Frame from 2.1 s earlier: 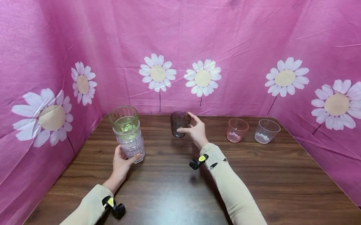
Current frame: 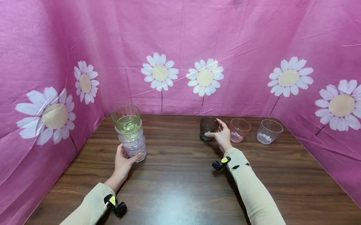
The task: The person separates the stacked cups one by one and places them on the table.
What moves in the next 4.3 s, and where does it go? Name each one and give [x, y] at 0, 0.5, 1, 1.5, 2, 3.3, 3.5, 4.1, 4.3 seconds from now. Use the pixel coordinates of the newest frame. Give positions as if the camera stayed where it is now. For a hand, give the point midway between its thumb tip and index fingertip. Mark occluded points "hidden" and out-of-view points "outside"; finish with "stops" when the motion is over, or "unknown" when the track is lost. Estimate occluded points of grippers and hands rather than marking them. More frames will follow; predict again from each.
right hand: [215, 127] [215, 127] [215, 121] [197, 114] [175, 113] [135, 118] [133, 117] stops

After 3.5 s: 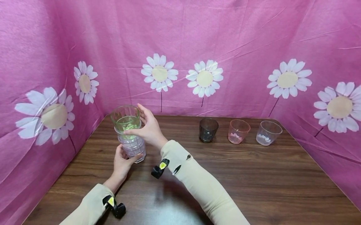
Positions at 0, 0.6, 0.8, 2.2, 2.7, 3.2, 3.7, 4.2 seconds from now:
green translucent cup: [126, 120] [126, 120] [126, 120] [129, 112] [141, 105] [154, 104] [165, 112] [174, 118]
right hand: [133, 118] [131, 119] [131, 119] [135, 110] [148, 102] [161, 102] [171, 109] [178, 117]

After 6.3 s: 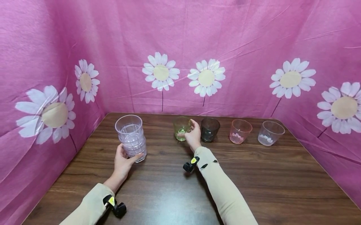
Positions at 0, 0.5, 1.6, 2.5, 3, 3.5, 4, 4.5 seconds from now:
clear faceted cup: [130, 130] [130, 130] [130, 130] [130, 130] [129, 130] [129, 130] [130, 125] [134, 120]
right hand: [188, 127] [187, 122] [158, 118] [136, 125] [135, 127] [134, 127] [136, 123] [141, 118]

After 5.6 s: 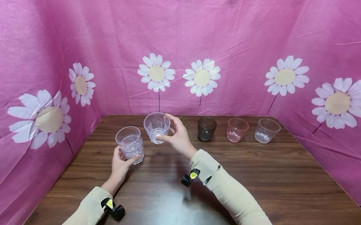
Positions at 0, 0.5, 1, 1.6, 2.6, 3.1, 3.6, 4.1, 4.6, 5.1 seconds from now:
clear faceted cup: [157, 128] [168, 138] [179, 145] [193, 148] [223, 150] [240, 150] [258, 149] [273, 150] [286, 154] [286, 154]
right hand: [163, 126] [174, 137] [186, 144] [200, 148] [230, 148] [250, 148] [268, 148] [284, 150] [295, 154] [297, 153]

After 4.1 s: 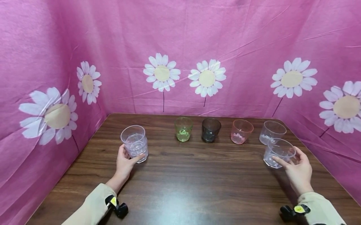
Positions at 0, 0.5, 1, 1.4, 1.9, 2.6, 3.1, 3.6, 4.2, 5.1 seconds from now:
clear faceted cup: [279, 153] [292, 157] stops
right hand: [290, 153] [301, 157] [303, 157] [303, 154] [308, 146] [269, 129] [233, 126] [211, 127] [187, 132] [150, 139]

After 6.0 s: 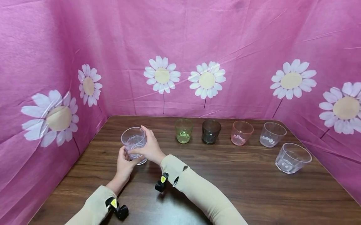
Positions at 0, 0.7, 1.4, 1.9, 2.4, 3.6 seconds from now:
clear faceted cup: [134, 141] [133, 140] [134, 133] [137, 129] [146, 129] [171, 142]
right hand: [137, 139] [136, 139] [137, 132] [139, 128] [148, 127] [174, 141]

